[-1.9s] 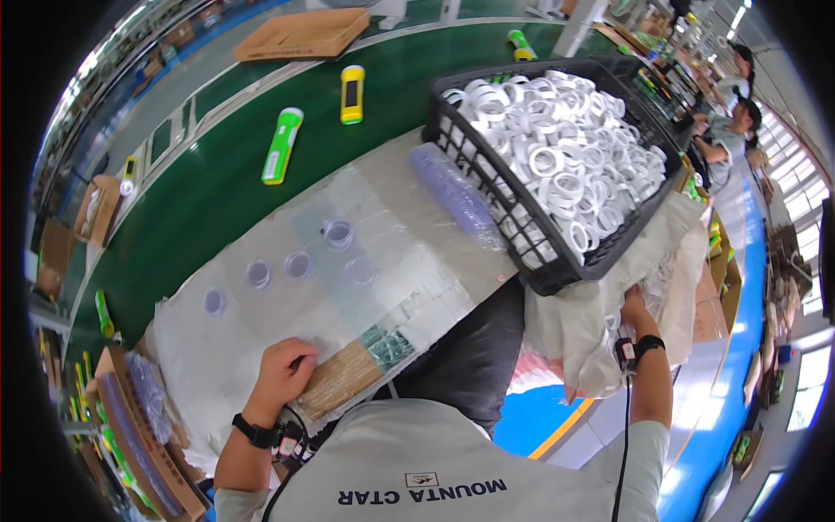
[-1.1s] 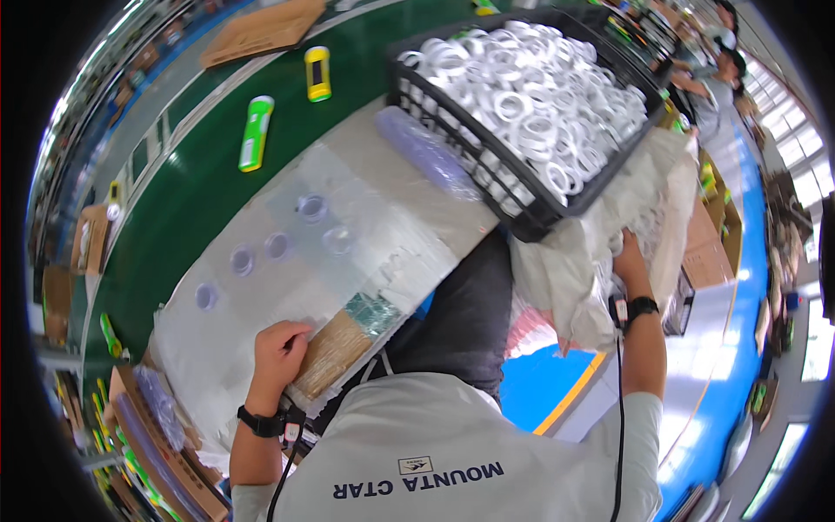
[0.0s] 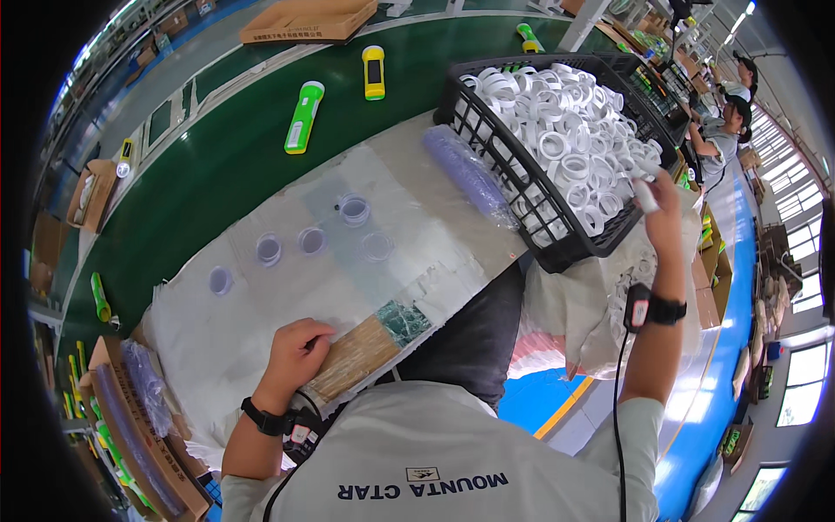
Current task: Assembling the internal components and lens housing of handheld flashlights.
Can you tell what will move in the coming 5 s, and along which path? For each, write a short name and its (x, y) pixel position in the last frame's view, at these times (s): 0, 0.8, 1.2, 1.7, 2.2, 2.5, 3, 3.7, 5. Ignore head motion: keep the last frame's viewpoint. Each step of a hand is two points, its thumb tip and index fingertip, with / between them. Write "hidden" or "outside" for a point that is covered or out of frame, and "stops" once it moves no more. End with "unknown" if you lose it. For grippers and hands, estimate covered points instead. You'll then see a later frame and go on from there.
handful of white plastic rings: hidden hidden hidden hidden (639, 284) (658, 292) (641, 174) hidden hidden
left hand: (325, 338)/(332, 332) (332, 338)/(338, 332) (332, 338)/(338, 332) (332, 337)/(339, 329) (325, 334)/(333, 327) (315, 329)/(324, 322) (316, 334)/(322, 328) (321, 334)/(327, 330) (309, 327)/(315, 322)
right hand: (639, 185)/(641, 168) (589, 301)/(600, 278) (603, 308)/(615, 283) (603, 295)/(611, 276) (634, 301)/(646, 282) (661, 311)/(671, 290) (648, 176)/(653, 154) (603, 328)/(602, 306) (627, 298)/(634, 277)

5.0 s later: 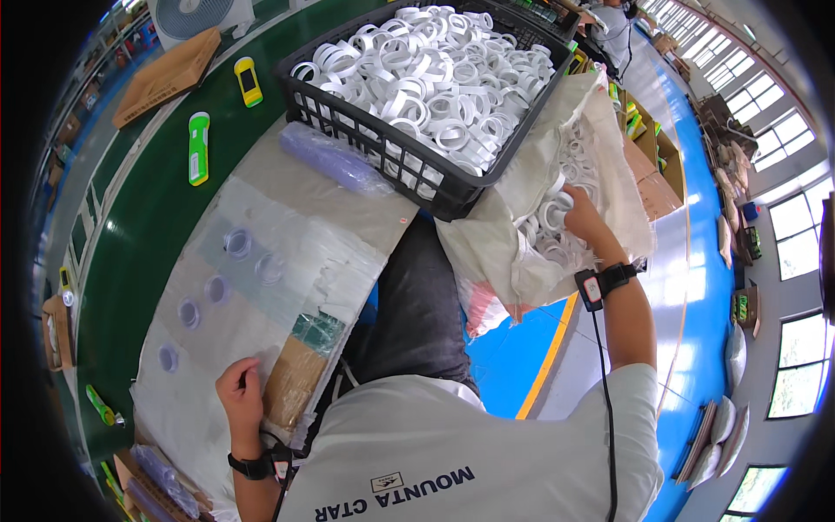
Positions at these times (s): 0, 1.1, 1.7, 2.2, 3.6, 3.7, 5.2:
left hand: (251, 370)/(255, 362) (258, 374)/(261, 366) (259, 372)/(262, 364) (259, 372)/(261, 363) (273, 348)/(274, 338) stops
right hand: (561, 212)/(560, 188) (584, 110)/(586, 106) (577, 168)/(582, 163) (584, 162)/(583, 158) (523, 185)/(528, 164) (533, 189)/(538, 168) (557, 185)/(555, 173)

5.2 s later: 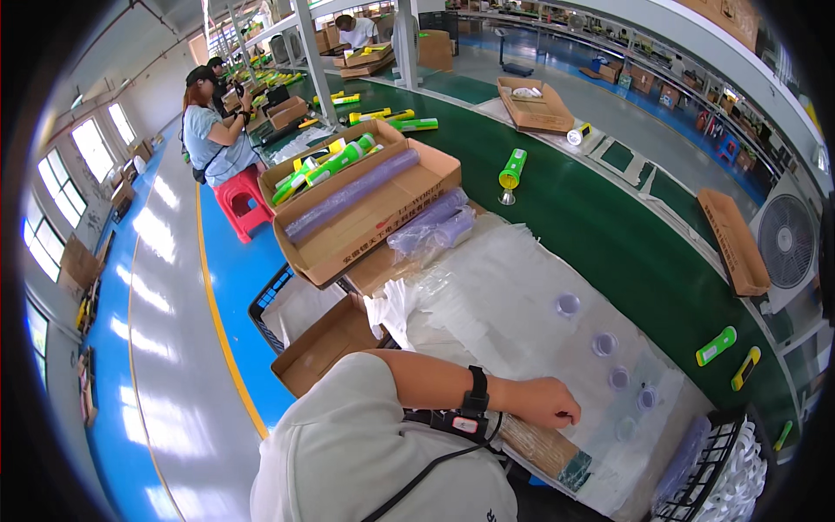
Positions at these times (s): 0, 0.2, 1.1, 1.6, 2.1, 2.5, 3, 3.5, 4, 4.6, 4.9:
green and yellow flashlight: (513, 168) (513, 168) (513, 168) (513, 168) (513, 168) (513, 168) (530, 175) (607, 226) (656, 437) (617, 477) (583, 445)
silver reflector cup: (506, 197) (506, 197) (506, 197) (506, 197) (506, 197) (506, 197) (506, 197) (532, 218) (591, 439) (611, 494) (546, 459)
left hand: (565, 421)/(571, 420) (555, 418)/(562, 418) (548, 393)/(553, 396) (542, 294)/(551, 298) (463, 249)/(474, 248) (481, 184)/(496, 175) (504, 187)/(527, 177) (586, 232)/(580, 175) (586, 460)/(647, 402) (581, 496)/(639, 462) (550, 466)/(591, 452)
right hand: outside outside outside/(729, 514) unknown

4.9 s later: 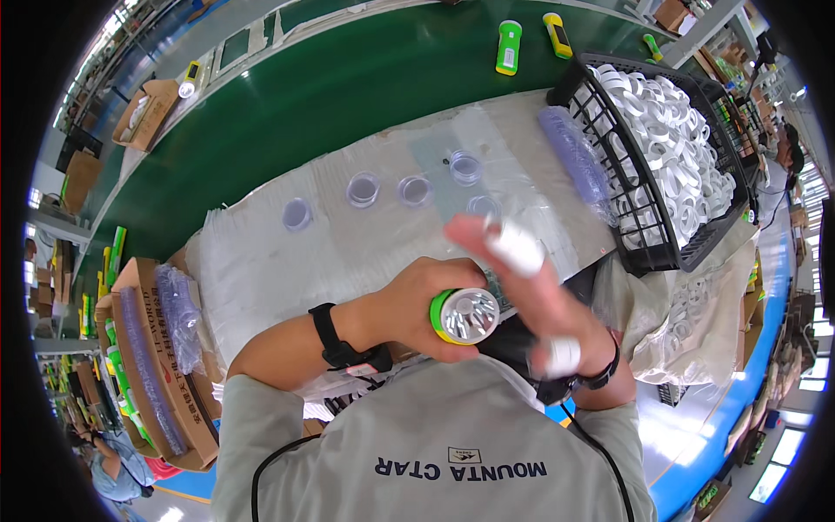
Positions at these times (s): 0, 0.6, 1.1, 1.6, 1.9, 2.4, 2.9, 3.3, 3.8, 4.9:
green and yellow flashlight: (462, 316) (437, 306) (445, 311) (444, 310) (448, 312) (439, 308) (432, 311) (437, 309) (444, 303) (457, 300)
silver reflector cup: (470, 316) (462, 307) (466, 310) (468, 307) (463, 310) (412, 299) (442, 307) (456, 301) (474, 295) (501, 288)
clear round lens: (483, 209) (488, 211) (476, 307) (452, 310) (454, 311) (424, 303) (438, 311) (444, 307) (457, 303) (475, 299)
white plastic ring: hidden hidden hidden hidden hidden (689, 211) (614, 236) (548, 254) (435, 316) (475, 296)
left hand: (469, 351)/(483, 294) (451, 351)/(458, 274) (458, 352)/(457, 279) (463, 346)/(454, 280) (463, 342)/(473, 295) (436, 339)/(436, 272) (446, 350)/(442, 278) (450, 356)/(448, 275) (458, 341)/(445, 235) (443, 330)/(461, 305)
right hand: (506, 367)/(472, 237) (504, 204)/(508, 183) (483, 305)/(476, 203) (447, 304)/(433, 214) (459, 307)/(451, 214) (697, 216)/(695, 192) (615, 256)/(633, 203) (548, 265)/(559, 214) (466, 345)/(415, 245) (495, 334)/(463, 257)

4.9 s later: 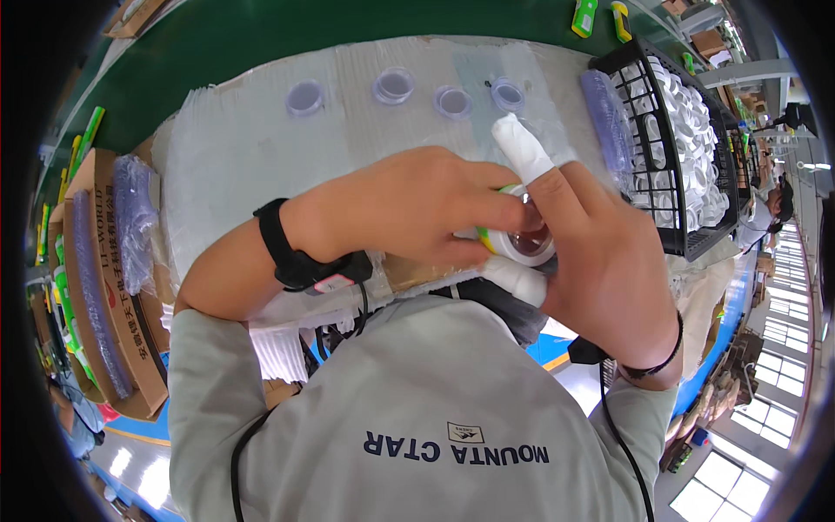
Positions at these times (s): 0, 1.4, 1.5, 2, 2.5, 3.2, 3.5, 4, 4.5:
green and yellow flashlight: (506, 227) (521, 231) (525, 238) (524, 220) (544, 229) (547, 218) (531, 286) (540, 215) (544, 193)
clear round lens: (527, 230) (560, 226) (563, 221) (573, 205) hidden hidden hidden hidden hidden
white plastic ring: (524, 227) (542, 231) (546, 231) (554, 209) (592, 218) (610, 206) (586, 307) (573, 212) (582, 181)
left hand: (481, 259)/(513, 234) (517, 254)/(549, 229) (516, 262)/(550, 242) (528, 257)/(561, 197) (511, 253)/(522, 200) (523, 243)/(529, 180) (517, 326)/(547, 278) (515, 255)/(540, 211) (514, 239)/(537, 182)
right hand: (535, 275)/(522, 181) (535, 256)/(532, 136) (526, 252)/(526, 134) (538, 217)/(558, 124) (590, 248)/(624, 135) (600, 215)/(665, 123) (576, 319)/(671, 218) (546, 213)/(535, 144) (570, 164)/(567, 85)

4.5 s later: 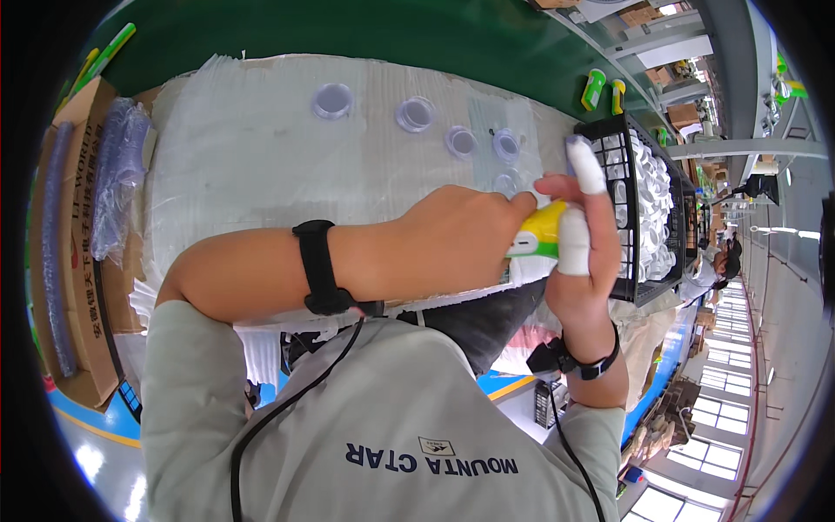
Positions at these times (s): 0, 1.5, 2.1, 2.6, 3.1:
green and yellow flashlight: (532, 238) (527, 246) (506, 227) (481, 221) (478, 178)
white plastic ring: (574, 232) (581, 238) (565, 229) (549, 265) (520, 182)
left hand: (503, 273)/(526, 228) (506, 279)/(520, 224) (491, 263)/(512, 209) (477, 234)/(530, 214) (458, 211)/(465, 154)
right hand: (568, 219)/(576, 157) (611, 242)/(595, 169) (585, 221)/(590, 164) (525, 284)/(606, 239) (540, 286)/(583, 257)

